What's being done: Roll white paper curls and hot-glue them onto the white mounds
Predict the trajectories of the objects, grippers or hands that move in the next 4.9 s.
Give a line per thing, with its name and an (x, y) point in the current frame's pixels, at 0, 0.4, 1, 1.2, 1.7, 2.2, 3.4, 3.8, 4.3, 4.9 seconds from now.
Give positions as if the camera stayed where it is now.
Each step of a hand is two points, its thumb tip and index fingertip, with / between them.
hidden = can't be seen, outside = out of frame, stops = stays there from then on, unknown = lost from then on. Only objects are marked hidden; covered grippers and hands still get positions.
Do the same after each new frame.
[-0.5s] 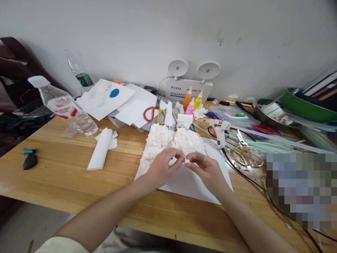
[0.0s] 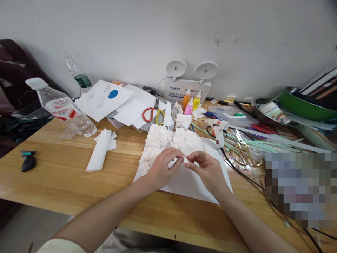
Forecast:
small white paper curl: (185, 160) (185, 160) (186, 158) (185, 158) (189, 159) (185, 157) (184, 156) (172, 150) stops
white hot glue gun: (219, 130) (219, 130) (219, 130) (219, 130) (219, 130) (219, 130) (219, 130) (222, 130) (224, 129) (233, 127)
left hand: (183, 159)/(187, 160) (183, 160)/(189, 161) (182, 161)/(189, 153) (181, 160)/(188, 151) (190, 165)/(189, 162) (184, 160)/(184, 162) (183, 160)/(181, 160) (174, 151)/(172, 152) stops
right hand: (185, 164)/(188, 160) (185, 164)/(190, 161) (186, 162)/(189, 158) (186, 161)/(186, 158) (190, 162)/(192, 160) (186, 160)/(186, 159) (187, 162)/(184, 160) (216, 130)/(222, 130) (218, 132)/(226, 132) (286, 159)/(274, 155)

